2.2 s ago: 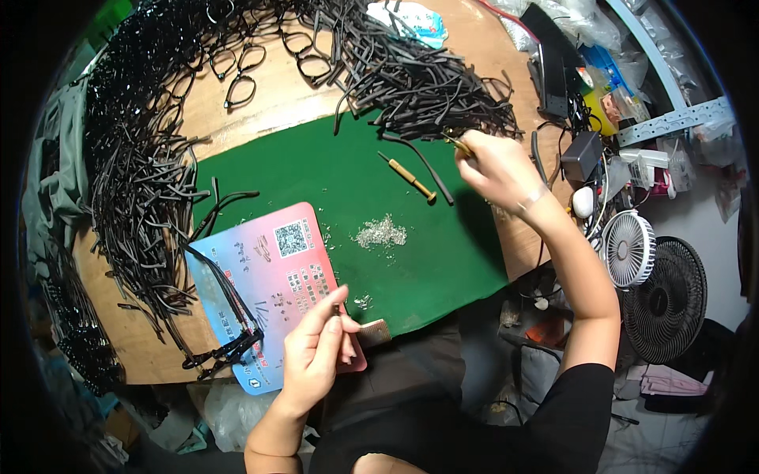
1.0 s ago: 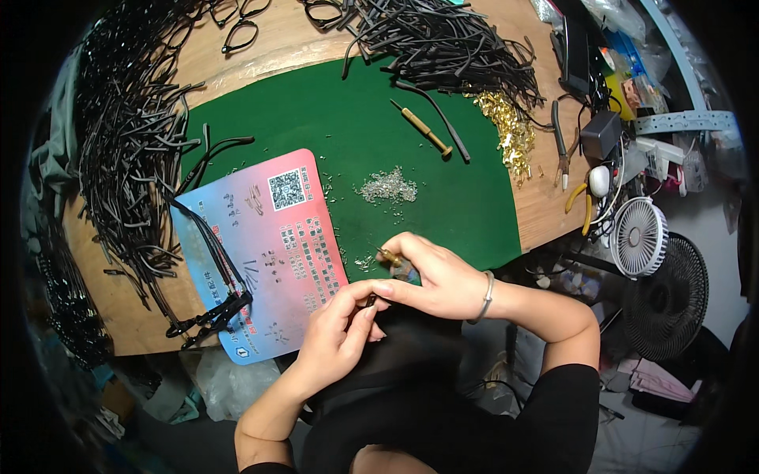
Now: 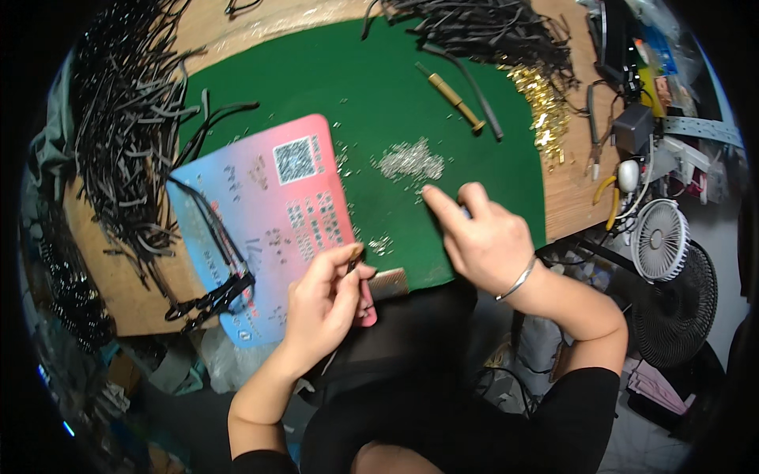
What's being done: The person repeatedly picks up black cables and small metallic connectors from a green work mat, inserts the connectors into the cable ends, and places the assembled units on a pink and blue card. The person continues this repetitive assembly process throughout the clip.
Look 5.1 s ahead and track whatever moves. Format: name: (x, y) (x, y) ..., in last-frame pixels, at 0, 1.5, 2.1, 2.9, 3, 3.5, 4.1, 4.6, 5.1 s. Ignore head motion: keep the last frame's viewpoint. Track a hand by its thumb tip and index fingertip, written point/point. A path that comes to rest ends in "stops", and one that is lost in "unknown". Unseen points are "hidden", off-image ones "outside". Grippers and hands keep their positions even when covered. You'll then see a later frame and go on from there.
electric screwdriver with brass tip: (465, 212) (392, 272) (443, 249) (551, 151) (507, 230) (535, 156) (451, 273) (431, 250) (469, 225)
black eyeglass temple arm: (351, 270) (351, 264) (407, 93) (336, 301) (344, 300) (377, 298) (372, 309) (368, 311) (343, 277)
black eyeglass temple arm: (471, 83) (471, 83) (471, 83) (360, 341) (360, 360) (390, 328) (388, 343) (390, 295) (356, 254)
small gold hinge piece: (358, 255) (357, 250) (348, 268) (334, 297) (343, 296) (382, 288) (374, 297) (371, 306) (345, 268)
small gold hinge piece: hidden hidden hidden hidden hidden hidden (406, 274) (397, 286) (365, 239)
left hand: (350, 273)/(354, 248) (349, 258)/(351, 234) (486, 136)/(482, 133) (362, 282)/(368, 265) (387, 285)/(395, 269) (399, 285)/(410, 266) (399, 298)/(410, 271) (390, 302)/(407, 272) (352, 267)/(360, 234)
right hand: (451, 228)/(430, 194) (390, 291)/(376, 261) (436, 261)/(429, 233) (519, 165)/(524, 163) (471, 226)/(476, 216) (510, 151)/(513, 147) (411, 271)/(415, 261) (398, 276)/(399, 253) (451, 240)/(439, 205)

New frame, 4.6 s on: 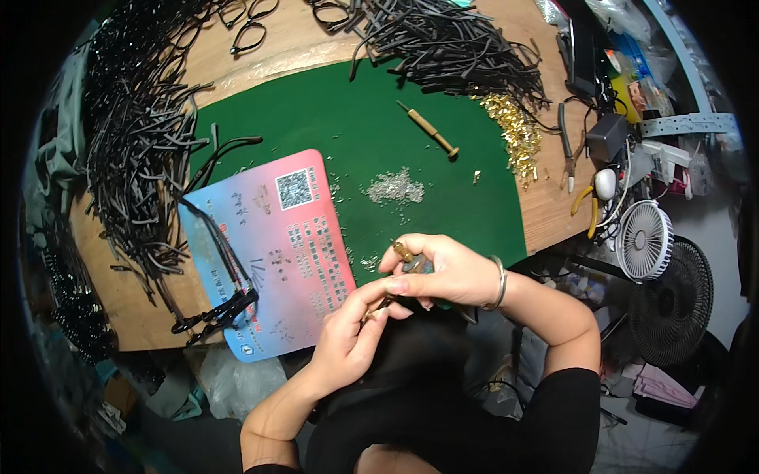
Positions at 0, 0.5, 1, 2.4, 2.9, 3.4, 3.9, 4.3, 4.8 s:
electric screwdriver with brass tip: (416, 264) (451, 243) (447, 238) (372, 288) (390, 262) (343, 88) (389, 89) hidden hidden
black eyeglass temple arm: (363, 321) (340, 293) (325, 298) (340, 301) (310, 268) (317, 359) (304, 320) (347, 328) (318, 339)
black eyeglass temple arm: (382, 307) (351, 272) (340, 281) (347, 280) (315, 250) (313, 325) (282, 274) (297, 287) (249, 268)
black eyeglass front frame: (328, 7) (328, 7) (328, 7) (328, 7) (328, 7) (328, 7) (341, 76) (306, 67) (345, 315)
small gold hinge piece: (365, 316) (341, 285) (328, 292) (341, 297) (317, 283) (290, 267) hidden hidden hidden
small gold hinge piece: (388, 297) (358, 258) (347, 270) (350, 269) (316, 236) (309, 252) (315, 262) stops
left hand: (382, 312)/(396, 285) (347, 284)/(354, 254) (339, 286)/(345, 263) (341, 292)/(343, 258) (320, 264)/(307, 225) (312, 300)/(316, 257) (331, 277)/(336, 266) (326, 273)/(321, 271) (307, 263)/(306, 257)
right hand: (388, 286)/(389, 269) (436, 258)/(424, 226) (435, 254)/(418, 222) (363, 290)/(349, 277) (397, 283)/(387, 250) (334, 99)/(352, 94) (385, 96)/(394, 93) (319, 86)/(322, 82) (383, 332)/(376, 330)

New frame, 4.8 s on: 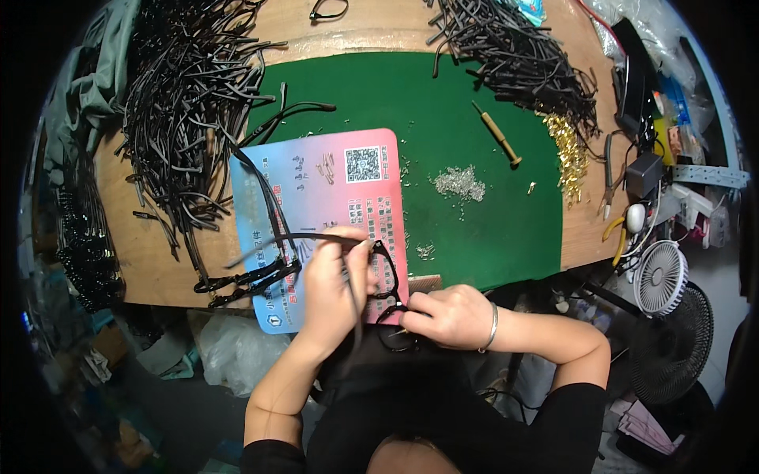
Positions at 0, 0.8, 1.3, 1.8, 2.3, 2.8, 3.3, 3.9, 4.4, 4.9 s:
electric screwdriver with brass tip: hidden hidden (478, 261) (470, 266) (462, 269) (438, 262) (432, 253) (428, 250) (458, 268) (472, 261)
black eyeglass temple arm: (357, 320) (380, 310) (380, 315) (382, 315) (370, 328) (367, 324) (380, 324) (380, 325) (373, 252) (335, 365)
black eyeglass temple arm: (296, 236) (326, 272) (331, 280) (331, 283) (340, 253) (326, 217) (331, 226) (327, 221) (322, 165) (315, 171)
black eyeglass front frame: (393, 299) (386, 305) (382, 309) (383, 310) (376, 319) (371, 321) (375, 319) (373, 319) (371, 250) (367, 250)
small gold hinge piece: (371, 244) hidden hidden hidden hidden (382, 249) (381, 246) (379, 247) (377, 215) (374, 184)
left hand: (359, 241)/(358, 234) (370, 243)/(373, 235) (374, 249)/(377, 241) (375, 250)/(380, 242) (377, 259)/(382, 248) (382, 251)/(382, 250) (382, 250)/(384, 244) (380, 251)/(382, 245) (348, 204)/(352, 174) (369, 319)/(368, 314)
right hand: (420, 321)/(414, 319) (438, 296)/(431, 255) (466, 278)/(453, 251) (464, 282)/(443, 255) (450, 289)/(426, 267) (422, 284)/(396, 259) (423, 274)/(408, 254) (422, 270)/(411, 250) (441, 298)/(432, 253) (459, 276)/(445, 250)

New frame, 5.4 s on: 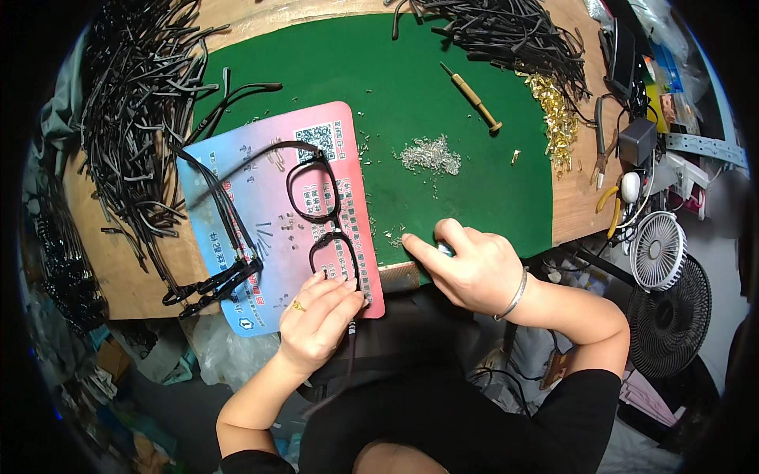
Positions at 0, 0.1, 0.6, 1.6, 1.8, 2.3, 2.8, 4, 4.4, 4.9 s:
electric screwdriver with brass tip: (445, 248) (449, 245) (438, 253) (435, 251) (416, 275) (408, 270) (401, 267) (439, 247) (430, 245) (545, 172)
black eyeglass temple arm: (347, 373) (365, 368) (307, 370) (326, 360) (319, 360) (324, 358) (323, 363) (220, 194) (233, 195) (233, 195)
black eyeglass temple arm: (255, 158) (257, 164) (232, 149) (235, 140) (232, 138) (237, 137) (244, 135) (217, 178) (243, 194) (243, 194)
black eyeglass front frame: (331, 226) (331, 228) (333, 223) (326, 222) (331, 219) (332, 218) (334, 216) (249, 259) (233, 268) (233, 268)
black eyeglass temple arm: (129, 236) (129, 236) (129, 236) (129, 236) (129, 236) (129, 236) (129, 236) (129, 236) (115, 204) (65, 212)
small gold hinge piece: (319, 153) (320, 153) (324, 146) (317, 143) (321, 142) (323, 139) (328, 139) hidden hidden hidden
left hand: (355, 303)/(358, 294) (356, 301)/(361, 292) (357, 301)/(348, 299) (354, 292)/(353, 286) (351, 289)/(351, 285) (351, 285)/(352, 284) (352, 286)/(350, 284) (270, 263)/(242, 242) (113, 218)/(113, 225) (59, 224)/(54, 218)
right hand: (437, 264)/(414, 239) (437, 264)/(415, 238) (434, 265)/(406, 242) (426, 271)/(395, 254) (414, 295)/(377, 284) (408, 285)/(374, 272) (400, 283)/(380, 271) (429, 260)/(418, 233) (421, 257)/(411, 233) (514, 174)/(521, 169)

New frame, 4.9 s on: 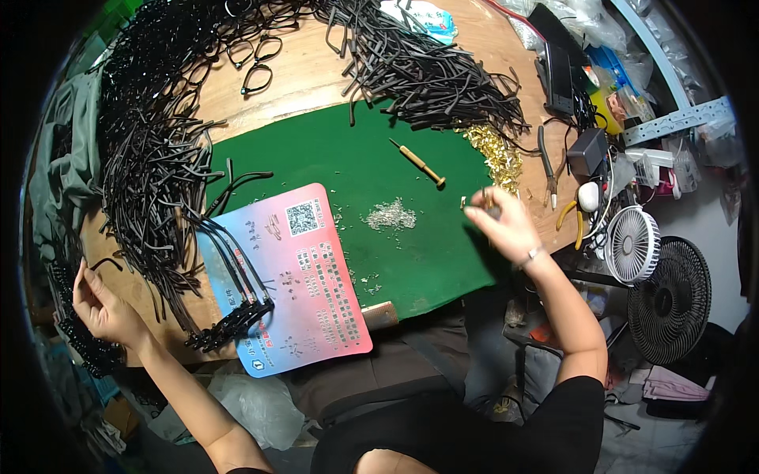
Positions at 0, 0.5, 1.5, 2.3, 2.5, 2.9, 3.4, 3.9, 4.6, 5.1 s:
electric screwdriver with brass tip: (492, 207) (472, 228) (402, 298) (432, 255) (434, 255) (433, 251) (404, 278) (374, 305) (390, 292) (401, 283)
black eyeglass temple arm: (97, 263) (329, 327) (377, 328) (349, 309) (345, 317) (345, 308) (352, 305) (351, 303) (329, 278) (336, 244)
small gold hinge piece: (463, 203) (446, 232) (375, 314) (358, 291) (349, 301) (349, 294) (354, 292) (353, 289) (333, 264) hidden
left hand: (92, 271)/(86, 266) (331, 334)/(337, 308) (372, 333)/(381, 315) (355, 310)/(356, 288) (349, 316)/(351, 296) (349, 309)/(351, 292) (352, 305)/(348, 287) (349, 303)/(348, 285) (337, 282)/(334, 260) (366, 70)/(355, 64)
right hand: (465, 216)/(472, 210) (449, 234)/(454, 228) (370, 309)/(375, 309) (422, 273)/(405, 244) (424, 273)/(406, 244) (420, 274)/(401, 249) (384, 319)/(369, 301) (371, 307)/(361, 299) (387, 310)/(375, 284) (397, 293)/(388, 272)

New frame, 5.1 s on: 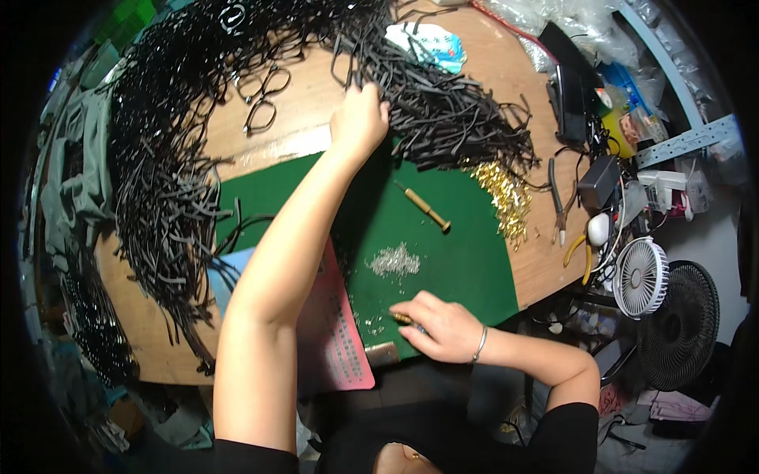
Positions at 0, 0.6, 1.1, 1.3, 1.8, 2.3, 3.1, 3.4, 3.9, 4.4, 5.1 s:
electric screwdriver with brass tip: (410, 322) (459, 254) (492, 202) (480, 202) (479, 256) (419, 329) (405, 325) (419, 313) (440, 294) (391, 339) (377, 343)
black eyeglass temple arm: (350, 285) (364, 238) (358, 341) (347, 343) (359, 345) (365, 359) (363, 365) (344, 350) (339, 347) (347, 348) (354, 355)
black eyeglass temple arm: hidden (380, 225) (362, 363) (351, 365) (366, 369) (373, 375) (373, 359) (356, 333) (350, 337) (354, 332) (355, 332)
small gold hinge piece: hidden hidden hidden hidden hidden (368, 347) (367, 360) (363, 356) (356, 349) (350, 342) (357, 350)
small gold hinge piece: hidden hidden hidden (468, 208) (436, 267) (389, 344) (377, 354) (364, 322) (356, 328) (360, 321) (359, 322)
left hand: (385, 104)/(374, 97) (360, 242)/(361, 230) (379, 341)/(382, 327) (367, 342)/(373, 326) (373, 345)/(381, 329) (382, 355)/(393, 344) (376, 361)/(388, 340) (353, 341)/(358, 317) (350, 344)/(355, 323) (352, 342)/(355, 318) (354, 344)/(355, 312)
right hand: (405, 331)/(399, 311) (494, 197)/(504, 187) (479, 209)/(485, 206) (470, 207)/(478, 205) (458, 265)/(459, 253) (395, 340)/(401, 331) (382, 346)/(387, 320) (434, 316)/(424, 285) (432, 309)/(416, 282) (396, 348)/(382, 327) (376, 343)/(362, 335)

